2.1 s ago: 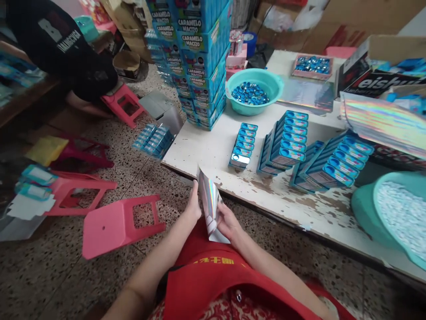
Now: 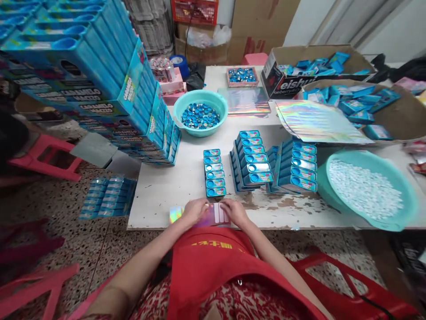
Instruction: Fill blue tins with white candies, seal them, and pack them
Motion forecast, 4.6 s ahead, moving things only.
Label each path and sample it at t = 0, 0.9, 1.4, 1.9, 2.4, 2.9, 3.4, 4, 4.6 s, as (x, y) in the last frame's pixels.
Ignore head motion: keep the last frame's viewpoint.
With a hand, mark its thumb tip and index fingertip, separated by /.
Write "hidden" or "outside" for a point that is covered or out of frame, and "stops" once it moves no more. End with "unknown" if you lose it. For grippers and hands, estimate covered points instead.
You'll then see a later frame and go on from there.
holographic sticker sheet: (208, 214) (201, 212) (200, 217) (200, 217) (200, 217) (201, 217) (198, 217) (195, 219) (200, 215)
left hand: (206, 206)/(208, 205) (204, 201)/(208, 203) (212, 199)/(211, 200) (204, 192)/(206, 189) (204, 192)/(205, 192) (207, 201)/(209, 192) (202, 206)/(201, 210) (200, 205)/(200, 210) (199, 200)/(202, 202)
right hand: (221, 204)/(218, 204) (213, 207)/(214, 210) (217, 195)/(219, 196) (217, 190)/(217, 190) (218, 189)/(217, 190) (218, 187)/(225, 188) (213, 204)/(213, 203) (208, 211)/(202, 204) (209, 201)/(212, 204)

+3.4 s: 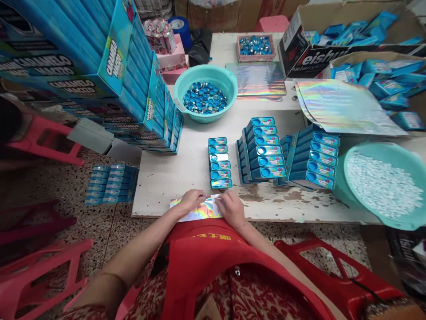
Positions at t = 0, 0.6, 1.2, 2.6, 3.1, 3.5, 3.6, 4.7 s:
left hand: (206, 197)/(205, 201) (203, 196)/(204, 201) (202, 191)/(205, 193) (200, 189)/(202, 182) (197, 196)/(198, 200) (195, 196)/(196, 199) (195, 196)/(196, 199) (208, 166)/(211, 162)
right hand: (217, 197)/(217, 195) (212, 202)/(205, 196) (214, 195)/(217, 198) (226, 175)/(227, 170) (206, 201)/(203, 197) (204, 205)/(203, 204) (204, 205)/(204, 205) (222, 165)/(223, 165)

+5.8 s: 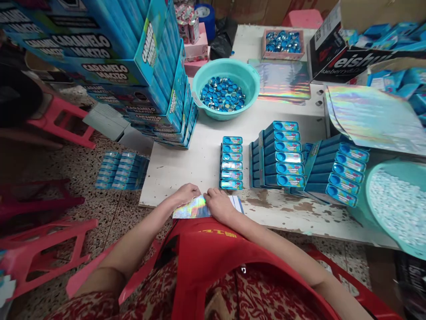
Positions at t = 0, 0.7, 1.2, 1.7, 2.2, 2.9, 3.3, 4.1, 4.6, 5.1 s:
holographic sticker sheet: (202, 207) (211, 204) (211, 204) (211, 204) (202, 207) (201, 204) (202, 204) (209, 198) (209, 198) (203, 200)
left hand: (199, 194)/(198, 198) (209, 176)/(212, 173) (221, 154)/(223, 151) (222, 158)/(222, 154) (194, 200)/(192, 199) (193, 194)/(191, 196) (193, 194)/(191, 196) (221, 147)/(223, 145) (217, 153)/(219, 146) (199, 195)/(198, 193)
right hand: (208, 200)/(205, 198) (222, 176)/(226, 178) (235, 154)/(235, 154) (236, 154)/(244, 151) (206, 184)/(203, 180) (200, 202)/(201, 195) (201, 203)/(200, 202) (233, 146)/(234, 147) (235, 147)/(243, 145) (216, 169)/(212, 166)

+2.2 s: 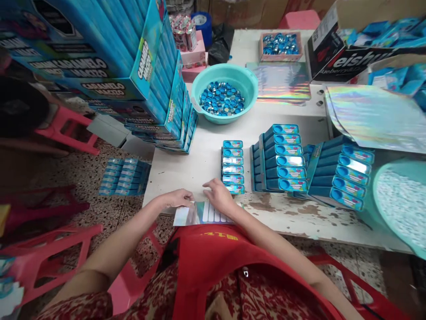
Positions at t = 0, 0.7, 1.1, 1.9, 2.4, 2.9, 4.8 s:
holographic sticker sheet: (203, 213) (202, 210) (203, 210) (210, 204) (210, 204) (204, 206) (211, 204)
left hand: (195, 205)/(193, 204) (194, 200)/(192, 201) (194, 199)/(192, 201) (221, 152)/(223, 149) (217, 157)/(220, 150) (200, 200)/(199, 199) (222, 144)/(222, 141)
right hand: (206, 189)/(203, 185) (201, 207)/(203, 200) (202, 208)/(202, 207) (233, 150)/(234, 151) (235, 151)/(243, 148) (216, 174)/(213, 171) (234, 141)/(239, 139)

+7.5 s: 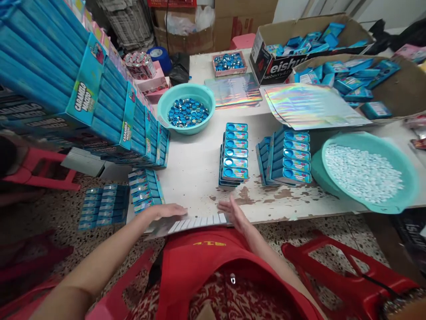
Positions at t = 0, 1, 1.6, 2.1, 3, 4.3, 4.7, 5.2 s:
holographic sticker sheet: (192, 224) (231, 269) (227, 225) (217, 213) (217, 211) (224, 208) stops
left hand: (186, 213)/(185, 215) (207, 265)/(207, 250) (204, 220)/(201, 220) (201, 206)/(200, 205) (199, 203)/(198, 203) (220, 172)/(220, 168) (205, 198)/(202, 195) (199, 203)/(196, 206)
right hand: (230, 197)/(219, 204) (259, 263)/(248, 247) (256, 209)/(247, 201) (226, 204)/(221, 198) (209, 206)/(210, 208) (237, 169)/(248, 166) (241, 185)/(246, 179) (202, 213)/(197, 206)

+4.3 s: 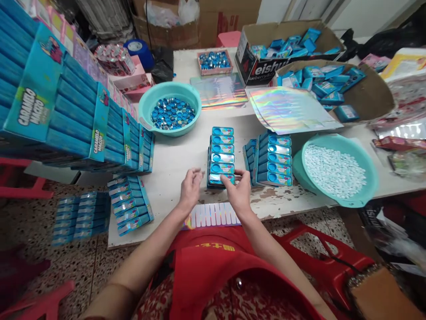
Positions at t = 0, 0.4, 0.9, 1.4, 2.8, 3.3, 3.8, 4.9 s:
left hand: (208, 179)/(207, 174) (193, 204)/(191, 201) (187, 209)/(185, 212) (184, 198)/(186, 196) (188, 211)/(187, 210) (182, 213)/(181, 209) (182, 213)/(181, 206) (210, 173)/(210, 172)
right hand: (225, 175)/(235, 171) (229, 192)/(233, 186) (191, 219)/(186, 212) (195, 204)/(199, 207) (208, 200)/(206, 194) (188, 217)/(180, 212) (189, 217)/(181, 211) (221, 173)/(220, 175)

